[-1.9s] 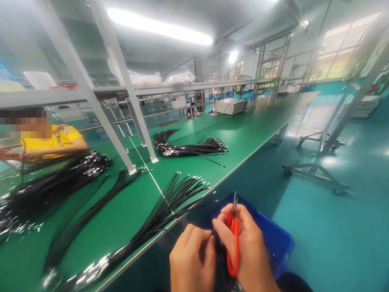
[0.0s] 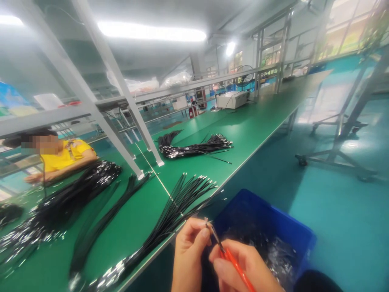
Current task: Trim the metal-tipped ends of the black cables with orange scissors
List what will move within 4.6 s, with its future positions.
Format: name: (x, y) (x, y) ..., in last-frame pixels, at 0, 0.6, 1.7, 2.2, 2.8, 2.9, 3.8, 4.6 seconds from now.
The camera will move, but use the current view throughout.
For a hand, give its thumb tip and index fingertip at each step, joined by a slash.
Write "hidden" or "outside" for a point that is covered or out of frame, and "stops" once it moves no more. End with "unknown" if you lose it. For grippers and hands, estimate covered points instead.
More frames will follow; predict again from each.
orange-handled scissors: (230, 257) (230, 256) (240, 254) (252, 245) (239, 235) (240, 235) (245, 252) (258, 240)
black metal-tipped cable: (205, 226) (212, 227) (217, 231) (219, 228) (223, 231) (223, 231) (219, 231) (227, 235)
left hand: (209, 228)/(209, 232) (215, 228)/(215, 234) (217, 229)/(221, 237) (220, 229)/(223, 235) (225, 235)/(229, 245) (225, 235)/(228, 244) (220, 234)/(221, 239) (225, 239)/(226, 244)
right hand: (208, 257)/(212, 264) (207, 253)/(215, 257) (215, 246)/(228, 261) (230, 239)/(236, 232) (223, 230)/(229, 220) (223, 230)/(230, 219) (238, 248)/(228, 259) (236, 239)/(239, 230)

